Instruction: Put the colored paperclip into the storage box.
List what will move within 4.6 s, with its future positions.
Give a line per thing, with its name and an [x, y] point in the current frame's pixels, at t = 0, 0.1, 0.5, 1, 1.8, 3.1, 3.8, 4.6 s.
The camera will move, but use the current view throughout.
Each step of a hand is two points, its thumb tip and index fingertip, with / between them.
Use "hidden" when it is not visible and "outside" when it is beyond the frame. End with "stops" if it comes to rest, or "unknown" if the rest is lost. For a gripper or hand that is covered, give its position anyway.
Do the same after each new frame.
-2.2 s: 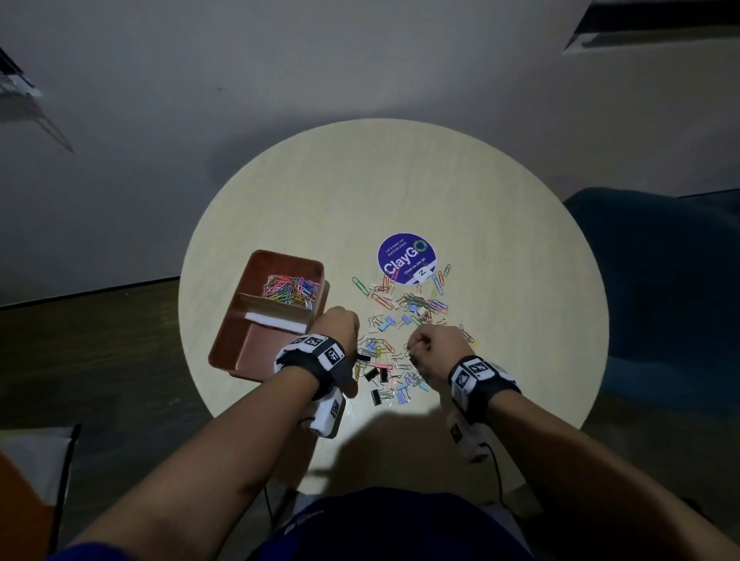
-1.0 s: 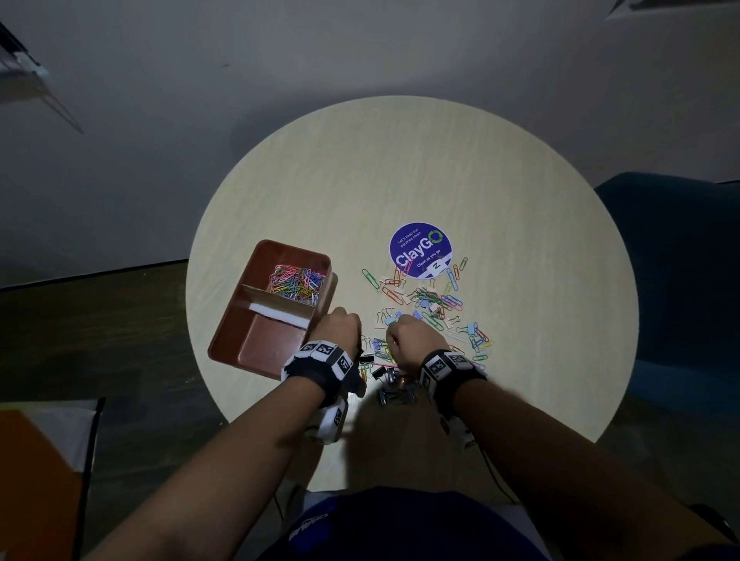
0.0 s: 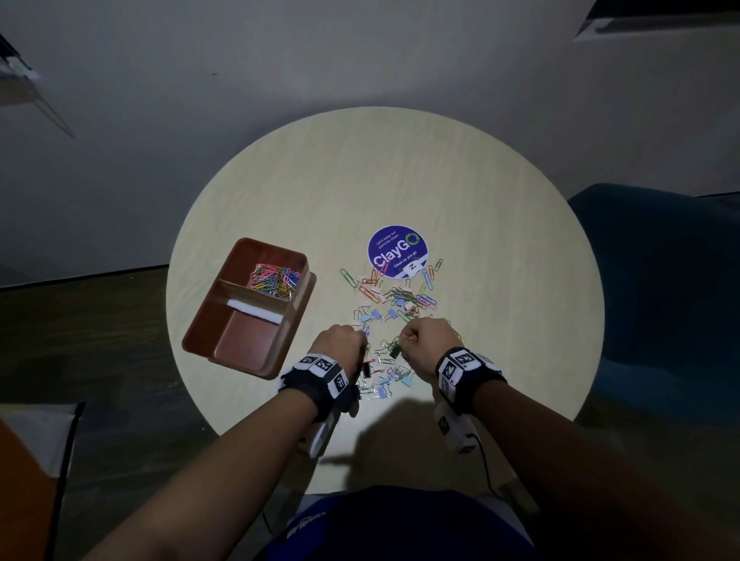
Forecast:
yellow paperclip: hidden hidden [363, 335] [298, 271] hidden hidden hidden hidden
left hand: [354, 357]/[358, 350] [356, 358]/[360, 346] [355, 335]/[359, 332] [282, 269]/[292, 265] [276, 270]/[283, 272] [345, 364]/[346, 359] [336, 372]/[342, 366] [344, 376]/[350, 372]
right hand: [412, 339]/[406, 349] [420, 340]/[414, 350] [402, 336]/[396, 340] [333, 277]/[329, 276] [345, 279]/[340, 281] [448, 345]/[447, 324] [463, 352]/[452, 345] [458, 360]/[452, 362]

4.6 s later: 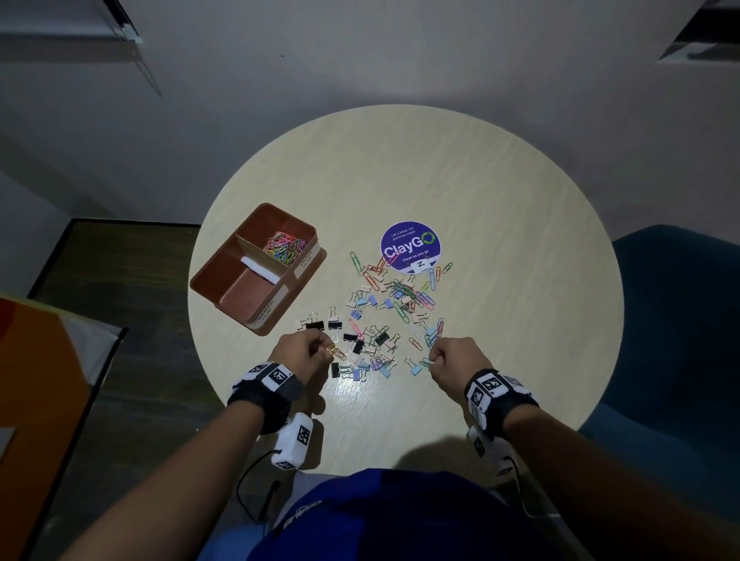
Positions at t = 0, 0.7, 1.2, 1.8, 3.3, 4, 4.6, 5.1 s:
small bunch of orange and yellow paperclips: [335, 350] [299, 348] hidden hidden hidden [438, 357] stops
small bunch of blue and yellow paperclips: [427, 363] [428, 362] [434, 357] [441, 357] [455, 366] [453, 367] [449, 376] [445, 379]
left hand: [324, 348]/[331, 346] [289, 344]/[293, 343] [356, 342]/[360, 339] [417, 341]/[420, 338] [427, 397]/[426, 371] [428, 371]/[425, 355] [425, 357]/[422, 356] [425, 356]/[422, 355]
right hand: [440, 362]/[433, 363] [440, 363]/[440, 366] [446, 355]/[440, 351] [451, 353]/[452, 352] [464, 366]/[464, 365] [463, 365]/[463, 360] [465, 374]/[456, 371] [449, 382]/[454, 379]

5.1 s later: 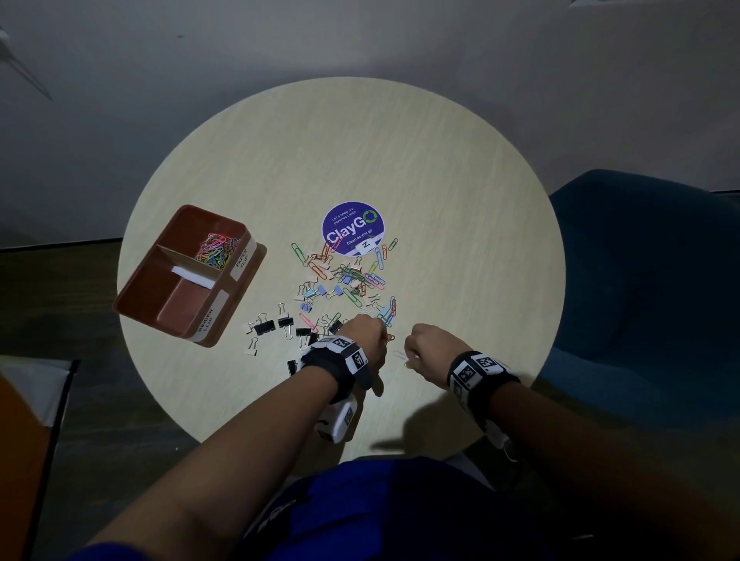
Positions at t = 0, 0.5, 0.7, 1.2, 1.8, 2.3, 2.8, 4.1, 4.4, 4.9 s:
small bunch of orange and yellow paperclips: [390, 338] [388, 340] [387, 339] [363, 321] [242, 245] hidden hidden hidden hidden hidden
small bunch of blue and yellow paperclips: [404, 356] [399, 354] [399, 352] [345, 309] [268, 247] hidden hidden hidden hidden hidden
small bunch of green paperclips: hidden hidden hidden hidden hidden hidden hidden [359, 280] [353, 276] [304, 255]
left hand: [382, 337]/[379, 337] [380, 341]/[376, 346] [379, 340]/[377, 344] [361, 316]/[362, 323] [244, 248]/[244, 253] [197, 228]/[206, 218] [295, 281]/[302, 285] [348, 290]/[349, 279] [338, 281]/[345, 280] [298, 252]/[300, 254]
right hand: [407, 358]/[413, 355] [403, 353]/[408, 357] [401, 351]/[404, 349] [400, 337]/[400, 347] [267, 263]/[271, 267] [246, 226]/[248, 231] [391, 294]/[380, 300] [376, 278]/[376, 285] [383, 276]/[379, 275] [362, 278]/[375, 242]

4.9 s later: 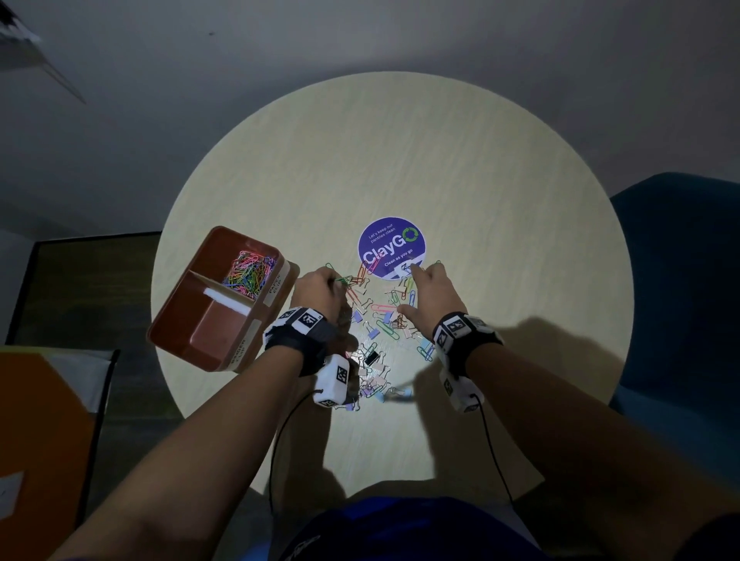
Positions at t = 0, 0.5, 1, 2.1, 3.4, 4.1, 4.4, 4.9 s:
small bunch of green paperclips: [340, 280] [335, 275] hidden hidden [214, 246] hidden hidden hidden
left hand: [334, 278]/[335, 279] [327, 274]/[327, 265] [334, 275]/[334, 271] [337, 288]/[334, 284] [213, 247]/[218, 241] [304, 294]/[316, 289] [305, 340]/[308, 320] [307, 327]/[313, 320]
right hand: [400, 305]/[415, 265] [424, 288]/[422, 274] [421, 288]/[423, 279] [431, 310]/[433, 309] [249, 261]/[248, 256] [406, 299]/[394, 301] [439, 313]/[437, 316] [416, 320]/[435, 317]

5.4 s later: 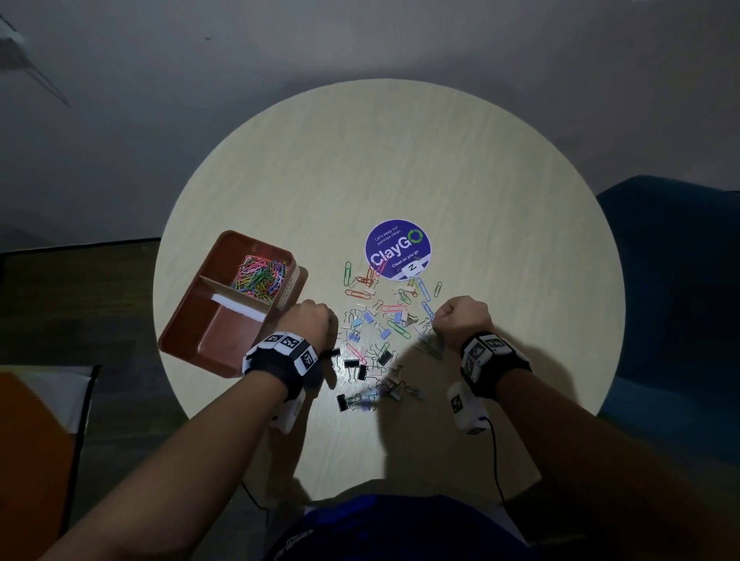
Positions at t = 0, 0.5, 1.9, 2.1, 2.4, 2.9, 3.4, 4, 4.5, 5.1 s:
large green paperclip: [347, 273] [347, 273] [353, 273] [352, 275] [347, 282] [337, 283] hidden hidden [343, 275] [234, 254]
large blue paperclip: [423, 289] [423, 289] [423, 289] [423, 289] [423, 289] [423, 289] [426, 287] [423, 284] [425, 274] [250, 242]
left hand: [322, 329]/[329, 330] [339, 288]/[339, 281] [341, 280]/[340, 278] [339, 278]/[340, 280] [340, 282]/[338, 297] [337, 300]/[330, 298] [346, 304]/[336, 288] [343, 309]/[334, 301] [340, 284]/[336, 290] [236, 259]/[236, 259]
right hand: [446, 318]/[438, 323] [434, 298]/[430, 305] [422, 321]/[436, 320] [434, 305]/[432, 311] [442, 316]/[438, 319] [448, 318]/[439, 320] [429, 291]/[439, 287] [432, 294]/[433, 291] [428, 291]/[428, 291] [272, 254]/[263, 252]

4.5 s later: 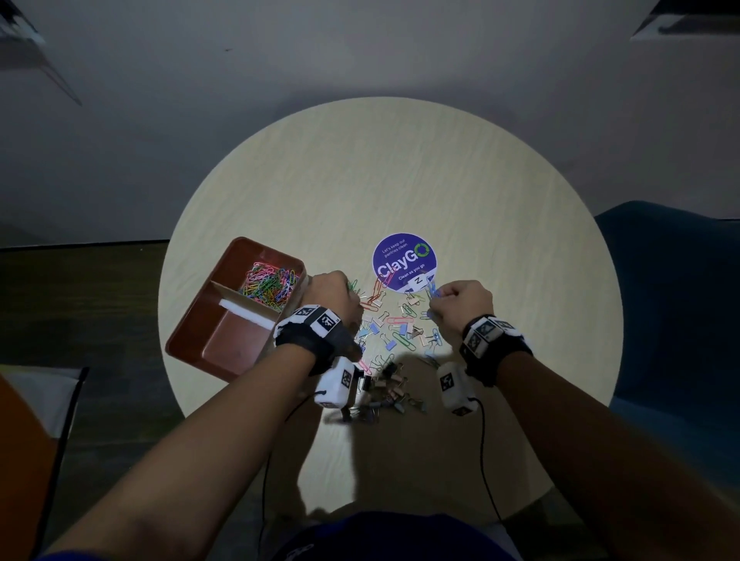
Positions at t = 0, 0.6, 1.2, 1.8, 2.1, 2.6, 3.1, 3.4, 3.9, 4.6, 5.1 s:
large green paperclip: [353, 286] [246, 261] hidden hidden hidden hidden hidden hidden hidden hidden hidden
large blue paperclip: [432, 288] [261, 251] hidden hidden hidden hidden hidden hidden hidden hidden hidden
bunch of orange paperclips: [370, 307] [370, 307] [370, 307] [370, 307] [370, 307] [372, 298] [373, 289] [389, 291] [418, 312] [400, 296] [399, 305]
bunch of red and orange paperclips: [378, 290] [378, 290] [378, 290] [378, 290] [378, 290] [380, 289] [394, 281] [417, 285] [437, 313] [427, 307] [419, 296]
left hand: [349, 294]/[345, 301] [248, 266]/[247, 266] [326, 273]/[333, 273] [361, 318]/[366, 297] [357, 318]/[362, 286] [359, 320]/[362, 312] [365, 287]/[362, 290] [382, 288]/[383, 293] [400, 326]/[404, 317] [385, 295]/[386, 297] [387, 302]/[391, 304]
right hand: [435, 305]/[435, 305] [286, 262]/[276, 261] [419, 286]/[409, 292] [429, 323]/[432, 316] [435, 315]/[422, 316] [398, 286]/[380, 283] [400, 280]/[403, 284] [428, 292]/[427, 292] [450, 321]/[442, 318] [428, 312]/[431, 313] [425, 299]/[421, 295]

